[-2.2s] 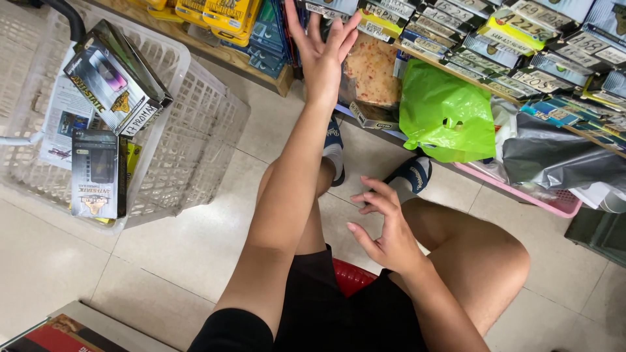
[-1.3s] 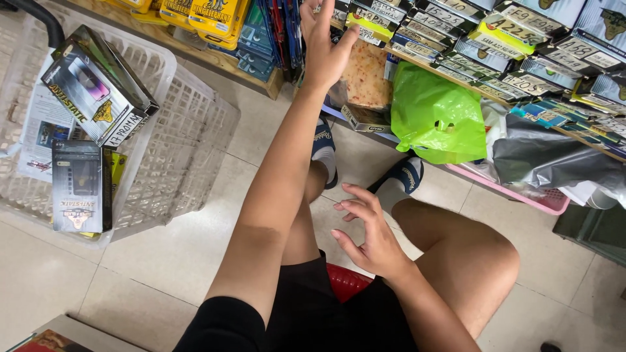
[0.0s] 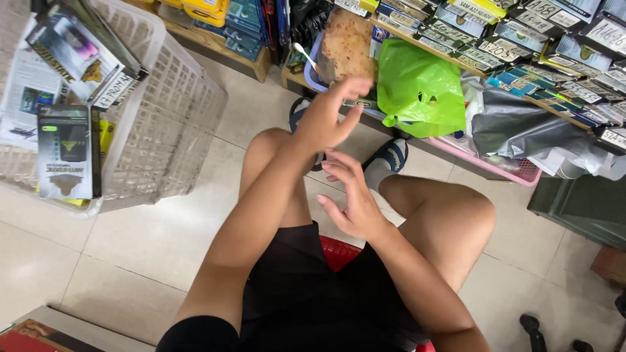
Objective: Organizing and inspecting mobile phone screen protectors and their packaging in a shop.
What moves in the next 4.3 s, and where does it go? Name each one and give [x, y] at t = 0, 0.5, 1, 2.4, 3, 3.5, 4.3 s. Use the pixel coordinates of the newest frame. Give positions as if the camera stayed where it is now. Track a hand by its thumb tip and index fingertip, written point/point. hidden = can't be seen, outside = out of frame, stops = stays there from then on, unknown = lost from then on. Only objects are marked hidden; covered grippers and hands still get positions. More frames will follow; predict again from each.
anti-static screen protector box: [67, 152] [67, 152] [67, 152] outside outside outside outside
left hand: [360, 107]/[366, 80] [177, 242]/[169, 227] [101, 198]/[6, 208] outside outside outside outside
right hand: [318, 197]/[325, 165] [201, 324]/[172, 300] [187, 350]/[163, 325] outside outside outside outside

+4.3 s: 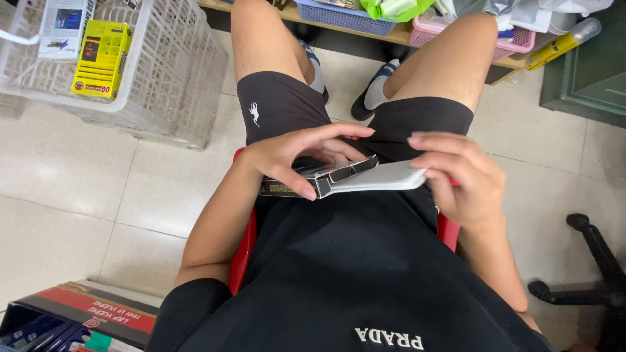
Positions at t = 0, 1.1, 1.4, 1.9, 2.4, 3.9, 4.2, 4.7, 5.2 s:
anti-static screen protector box: [308, 179] [271, 137] stops
white protective sleeve: [377, 178] [421, 159] [431, 155] [448, 153] [491, 110] [344, 182] [346, 183] [366, 127] [375, 159]
white protective sleeve: hidden hidden hidden [398, 152] [421, 171] stops
dark glass screen protector: hidden hidden hidden hidden hidden hidden hidden [486, 135] [402, 169]
left hand: [311, 202]/[368, 128] [372, 160]/[387, 135] [381, 215]/[395, 198] [368, 165]/[380, 153] [403, 130]/[420, 113] [356, 216]/[397, 163] [356, 217]/[397, 160] [362, 166]/[373, 134] [359, 193]/[421, 145]
right hand: [412, 163]/[413, 160] [461, 159]/[466, 160] [476, 150]/[476, 150] [488, 145]/[490, 149] [553, 111]/[551, 105] [401, 161]/[407, 153] [397, 174]/[412, 162] [599, 144]/[619, 132] [435, 146]/[448, 137]

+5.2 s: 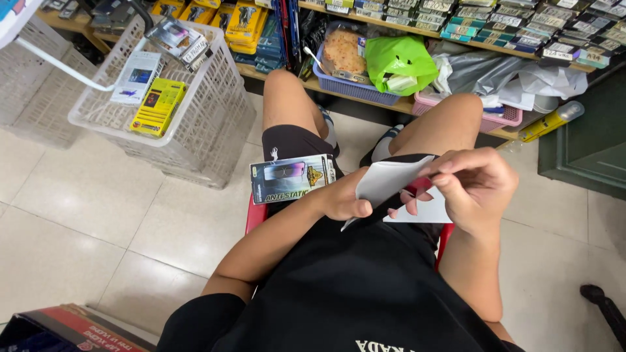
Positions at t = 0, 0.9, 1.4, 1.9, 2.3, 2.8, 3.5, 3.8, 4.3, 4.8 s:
white protective sleeve: [383, 183] [337, 143] [332, 159] [349, 163] [368, 170] [366, 174] [359, 186] [355, 186] [350, 186] [350, 179]
dark glass screen protector: [406, 196] [359, 167] [352, 182] [368, 187] [398, 176] [493, 188] [432, 152] [435, 151] [422, 158] [379, 158]
left hand: [370, 206]/[422, 176] [336, 149]/[377, 165] [327, 164]/[362, 166] [348, 164]/[388, 185] [367, 182]/[380, 176] [354, 176]/[357, 168] [356, 173]/[361, 162] [355, 173]/[360, 162] [354, 172]/[360, 162] [350, 162]/[353, 153]
right hand: [433, 176]/[444, 170] [347, 265]/[331, 221] [372, 250]/[336, 207] [397, 179]/[363, 147] [413, 166]/[413, 157] [555, 192]/[564, 182] [476, 142]/[495, 135] [476, 140]/[497, 134] [455, 144]/[477, 135] [390, 170]/[402, 153]

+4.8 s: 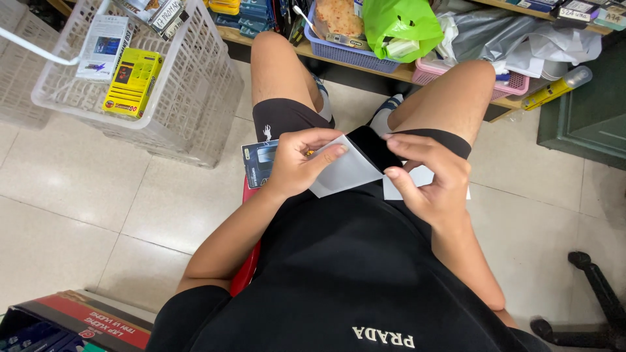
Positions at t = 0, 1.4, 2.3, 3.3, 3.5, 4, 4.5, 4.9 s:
anti-static screen protector box: [274, 161] [311, 181] [347, 169] [350, 175] [353, 171] [361, 174] [318, 178] [325, 178]
white protective sleeve: [342, 168] [388, 195] [363, 199] [418, 163] [425, 155] hidden hidden hidden
white protective sleeve: [421, 183] [421, 183] [421, 183] [421, 183] [421, 183] [421, 183] [427, 171] [444, 155]
left hand: [342, 151]/[345, 139] [303, 173]/[329, 123] [336, 179]/[343, 169] [346, 188]/[334, 154] [342, 186]/[331, 154] [346, 186]/[332, 151] [333, 159]/[333, 141] [341, 154]/[338, 137]
right hand: [386, 160]/[399, 141] [391, 196]/[385, 189] [376, 200]/[366, 190] [450, 168]/[474, 158] [458, 158]/[479, 154] [414, 160]/[417, 144] [433, 177]/[473, 147] [486, 147]/[498, 134]

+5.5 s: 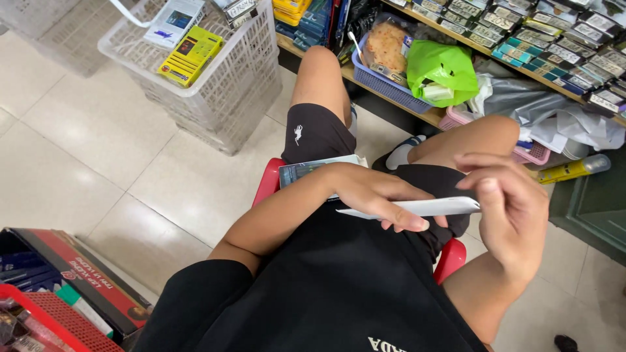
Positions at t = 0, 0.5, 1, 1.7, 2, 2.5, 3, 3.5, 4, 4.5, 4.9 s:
white protective sleeve: [411, 207] [427, 198] [416, 190] [398, 161] [382, 154] [377, 183] [350, 130] [351, 140] [357, 150] [366, 160] [370, 161]
dark glass screen protector: hidden hidden hidden [481, 167] [426, 185] [389, 215] [368, 162] [370, 171] [376, 178] [379, 191] [374, 196]
left hand: [420, 228]/[444, 227] [410, 225]/[440, 212] [400, 219]/[428, 204] [387, 189]/[402, 178] [377, 171]/[397, 173] [374, 210]/[420, 194] [345, 147]/[394, 147] [346, 156]/[373, 173] [352, 163]/[380, 176] [361, 172]/[390, 186] [368, 166]/[394, 193]
right hand: [480, 176]/[467, 182] [469, 200]/[489, 187] [471, 192]/[467, 188] [558, 167]/[551, 166] [491, 166]/[489, 166] [428, 174]/[421, 171] [356, 238]/[348, 212] [355, 241]/[339, 210] [364, 235]/[346, 198] [406, 208]/[380, 167] [414, 184]/[404, 146]

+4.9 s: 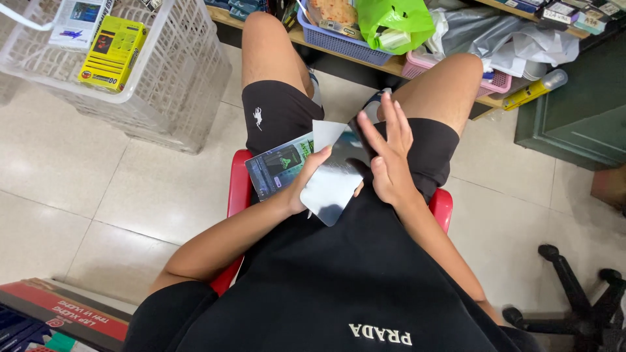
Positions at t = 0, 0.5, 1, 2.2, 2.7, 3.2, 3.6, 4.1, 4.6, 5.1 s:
anti-static screen protector box: [282, 165] [282, 165] [282, 165] [282, 165] [282, 165] [309, 163] [336, 141] [344, 161] [348, 169] [344, 159]
white protective sleeve: [327, 139] [349, 152] [340, 161] [328, 166] [361, 159] [394, 142] [396, 171] [394, 163] hidden hidden
dark glass screen protector: [338, 174] [370, 170] [476, 174] [355, 156] hidden hidden hidden hidden hidden hidden
left hand: [326, 144]/[359, 167] [333, 171]/[337, 170] [327, 160]/[326, 151] [328, 146]/[332, 137] [347, 155]/[351, 142] [319, 186]/[326, 138] [331, 168]/[338, 115] [338, 178]/[355, 129] [344, 188]/[349, 127] [342, 187]/[346, 142]
right hand: [376, 155]/[360, 116] [381, 170]/[387, 156] [512, 181]/[559, 169] [375, 173]/[371, 160] [380, 161]/[388, 156] [427, 144]/[436, 142] [429, 200]/[457, 200] [415, 171]/[439, 167] [359, 183]/[365, 161] [355, 188]/[358, 158]

